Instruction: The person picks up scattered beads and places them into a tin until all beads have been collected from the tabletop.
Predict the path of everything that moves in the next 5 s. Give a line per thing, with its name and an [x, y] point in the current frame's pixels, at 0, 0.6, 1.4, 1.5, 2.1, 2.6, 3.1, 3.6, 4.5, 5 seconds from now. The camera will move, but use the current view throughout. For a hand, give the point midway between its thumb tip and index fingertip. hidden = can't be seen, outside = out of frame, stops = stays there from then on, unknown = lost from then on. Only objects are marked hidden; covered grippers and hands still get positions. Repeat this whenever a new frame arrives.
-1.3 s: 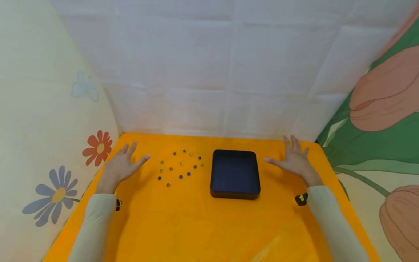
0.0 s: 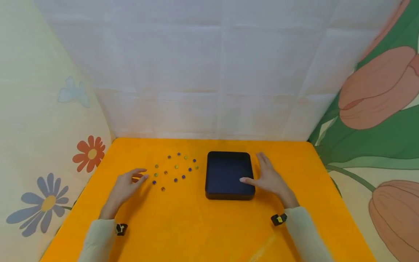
left hand: [141, 174] [147, 179] stops
right hand: [242, 166] [234, 173] unknown

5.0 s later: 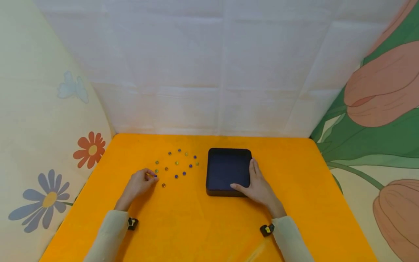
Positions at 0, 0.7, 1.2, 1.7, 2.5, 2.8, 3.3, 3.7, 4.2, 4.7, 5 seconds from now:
blue glass bead: [156, 176] [159, 172] [164, 169] [170, 167] [182, 163] [189, 163] [197, 161] [204, 159] [210, 157] [216, 155] [220, 153]
left hand: [149, 178] [152, 173] [158, 171] [164, 168] [176, 164] [183, 163] [191, 162] [198, 160] [204, 158] [211, 156] [214, 154]

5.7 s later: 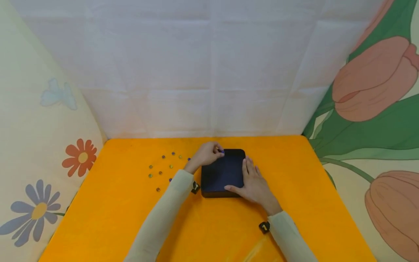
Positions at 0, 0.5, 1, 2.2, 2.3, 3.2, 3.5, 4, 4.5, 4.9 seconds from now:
blue glass bead: [222, 151] [227, 151] [232, 152] hidden hidden [216, 172] stops
left hand: [216, 153] [222, 153] [227, 153] [229, 158] [229, 158] [226, 154] [220, 155] [206, 156] [188, 160] [174, 167]

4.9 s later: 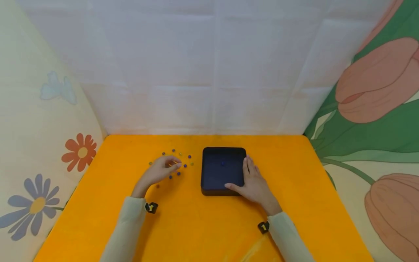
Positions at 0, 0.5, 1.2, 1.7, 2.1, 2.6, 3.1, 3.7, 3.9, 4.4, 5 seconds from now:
left hand: [174, 164] [159, 175] [153, 184] [152, 185] [151, 186] [151, 188] [152, 188] [151, 188] [152, 188] [153, 188] [157, 184]

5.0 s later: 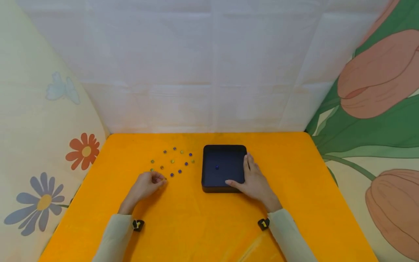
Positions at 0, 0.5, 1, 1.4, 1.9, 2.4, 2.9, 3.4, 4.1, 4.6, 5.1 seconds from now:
amber glass bead: [165, 179] [172, 174] [179, 169] [184, 166] [194, 161] [203, 158] [212, 155] [215, 153] [223, 148] [230, 145] [233, 146]
left hand: [159, 182] [165, 176] [172, 172] [178, 168] [188, 164] [196, 160] [204, 157] [209, 156] [217, 150] [223, 147] [227, 148]

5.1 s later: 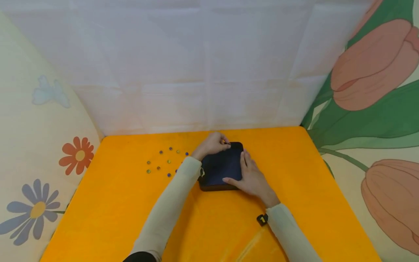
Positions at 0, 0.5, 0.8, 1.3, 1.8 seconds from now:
amber glass bead: [229, 144] [232, 147] [233, 149] [232, 154] [231, 158]

